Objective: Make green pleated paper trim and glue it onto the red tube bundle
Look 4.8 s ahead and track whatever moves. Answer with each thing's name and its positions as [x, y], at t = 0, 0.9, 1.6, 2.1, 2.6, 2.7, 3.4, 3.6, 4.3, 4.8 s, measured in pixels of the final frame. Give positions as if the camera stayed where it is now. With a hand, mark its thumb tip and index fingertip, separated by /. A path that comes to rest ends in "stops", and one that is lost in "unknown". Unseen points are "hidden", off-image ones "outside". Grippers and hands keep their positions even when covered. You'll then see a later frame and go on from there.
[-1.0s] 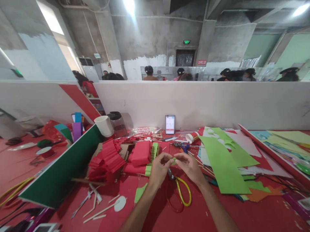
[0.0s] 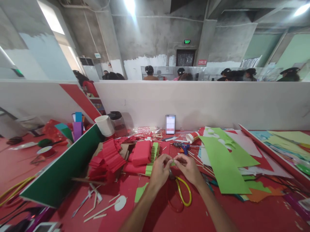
green pleated paper strip: [173, 164] [175, 159] [174, 161] [174, 160] [174, 159] [174, 159] [173, 160] [172, 161] [175, 161] [173, 157]
left hand: [172, 160]/[174, 163] [174, 160]/[176, 159] [173, 161]/[175, 160] [175, 163]/[177, 158] [174, 159]/[174, 158] [174, 159]/[174, 159] [172, 160]/[173, 160] [173, 161]/[173, 162] [175, 164]/[176, 163] [169, 158]/[169, 154]
right hand: [175, 162]/[174, 163] [177, 161]/[175, 157] [176, 160]/[176, 161] [177, 160]/[177, 159] [175, 163]/[174, 158] [175, 162]/[174, 159] [175, 161]/[173, 161] [175, 161]/[173, 163] [176, 161]/[173, 158] [180, 162]/[178, 157]

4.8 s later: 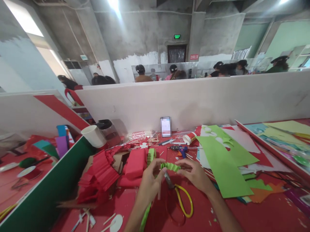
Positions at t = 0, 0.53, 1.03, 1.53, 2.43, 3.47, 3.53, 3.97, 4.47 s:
green pleated paper strip: [170, 166] [154, 163] [167, 173] [178, 179] [191, 176] [174, 180] [177, 174] [184, 172] [188, 175]
green pleated paper strip: [145, 218] [145, 218] [145, 218] [152, 187] [151, 203] outside outside outside [165, 216]
left hand: [165, 169]/[166, 164] [147, 167]/[147, 162] [154, 169]/[156, 166] [153, 196]/[156, 192] [143, 219]/[155, 196] [171, 188]/[180, 188] [169, 186]/[179, 188] [174, 187]/[174, 190] [175, 185]/[171, 192]
right hand: [178, 171]/[175, 165] [184, 169]/[180, 163] [176, 177]/[177, 180] [188, 185]/[184, 182] [165, 175]/[163, 168] [183, 151]/[185, 146] [186, 150]/[189, 146] [205, 153]/[207, 151] [212, 158]/[214, 154]

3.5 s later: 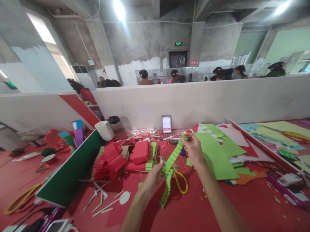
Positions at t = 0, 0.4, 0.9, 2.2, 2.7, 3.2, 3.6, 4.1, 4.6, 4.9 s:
green pleated paper strip: [173, 157] [179, 156] [183, 158] [171, 166] [171, 162] [181, 164] [182, 166] [188, 188] [185, 181] [183, 180]
green pleated paper strip: [166, 191] [160, 191] [163, 180] [163, 187] [163, 183] [159, 181] [153, 172] [152, 179] [156, 164] [157, 164]
left hand: [167, 162]/[176, 167] [171, 164]/[171, 169] [172, 164]/[169, 170] [174, 168]/[165, 175] [172, 164]/[172, 170] [168, 163]/[166, 164] [160, 165]/[164, 164] [164, 164]/[166, 163] [165, 163]/[163, 165] [165, 163]/[166, 165]
right hand: [182, 139]/[184, 136] [197, 142]/[200, 141] [203, 145]/[205, 143] [170, 169]/[168, 164] [170, 165]/[169, 162] [173, 156]/[174, 159] [174, 159]/[173, 159] [169, 166]/[167, 163] [170, 166]/[169, 163] [170, 164]/[168, 161]

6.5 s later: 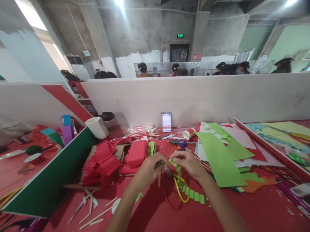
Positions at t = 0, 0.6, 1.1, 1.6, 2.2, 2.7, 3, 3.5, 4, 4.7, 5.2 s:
green pleated paper strip: [185, 188] [182, 196] [180, 205] [183, 210] [177, 209] [186, 219] [195, 222] [193, 216] stops
green pleated paper strip: [159, 164] [159, 165] [144, 193] [142, 195] [142, 194] [145, 192] [146, 191] [145, 193] [144, 194] [142, 194] [143, 197]
right hand: [173, 161]/[170, 159] [174, 161]/[168, 160] [169, 167]/[165, 162] [170, 166]/[167, 161] [170, 165]/[167, 159] [169, 167]/[167, 162] [170, 168]/[169, 163] [167, 168]/[168, 163] stops

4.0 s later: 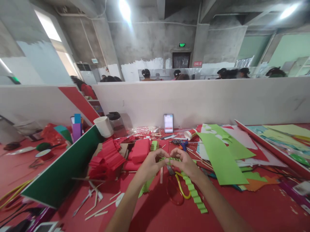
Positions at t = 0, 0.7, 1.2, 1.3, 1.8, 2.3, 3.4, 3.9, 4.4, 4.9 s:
green pleated paper strip: [193, 191] [193, 191] [193, 191] [193, 191] [194, 191] [196, 190] [193, 180] [194, 182] stops
green pleated paper strip: [147, 185] [146, 185] [146, 188] [147, 188] [150, 187] [148, 186] [144, 189] [157, 164] [157, 162] [159, 161]
blue hot glue gun: [183, 144] [183, 144] [183, 144] [183, 144] [183, 144] [183, 144] [183, 144] [182, 144] [182, 135] [182, 138]
long light green paper sheet: [221, 159] [221, 159] [221, 159] [221, 159] [221, 159] [221, 159] [221, 159] [221, 159] [221, 159] [238, 164]
left hand: [171, 161]/[170, 159] [169, 160]/[167, 158] [170, 160]/[168, 159] [170, 160]/[168, 159] [171, 160]/[169, 160] [169, 159]/[167, 158] [166, 162]/[167, 165] [163, 163]/[165, 164] [158, 163]/[165, 164] [158, 162]/[163, 164]
right hand: [168, 161]/[171, 157] [168, 161]/[169, 159] [168, 162]/[171, 159] [168, 161]/[171, 159] [168, 160]/[170, 158] [170, 160]/[169, 157] [176, 162]/[175, 158] [183, 151]/[187, 147] [186, 143]/[188, 139] [185, 146]/[183, 144]

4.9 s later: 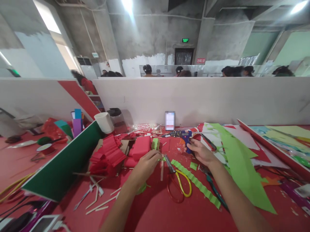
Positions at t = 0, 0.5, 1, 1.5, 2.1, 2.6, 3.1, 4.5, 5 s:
blue hot glue gun: [184, 137] [188, 138] [188, 150] [184, 154] [184, 154] [185, 154] [185, 154] [190, 159] [187, 142]
long light green paper sheet: [241, 164] [265, 191] stops
right hand: [187, 145]/[185, 142] [183, 141]/[184, 144] [185, 153]/[190, 159] [180, 157]/[185, 163] [180, 156]/[189, 163] [181, 157]/[191, 163] [180, 158]/[189, 165] [190, 161]/[193, 167] [186, 150]/[189, 151]

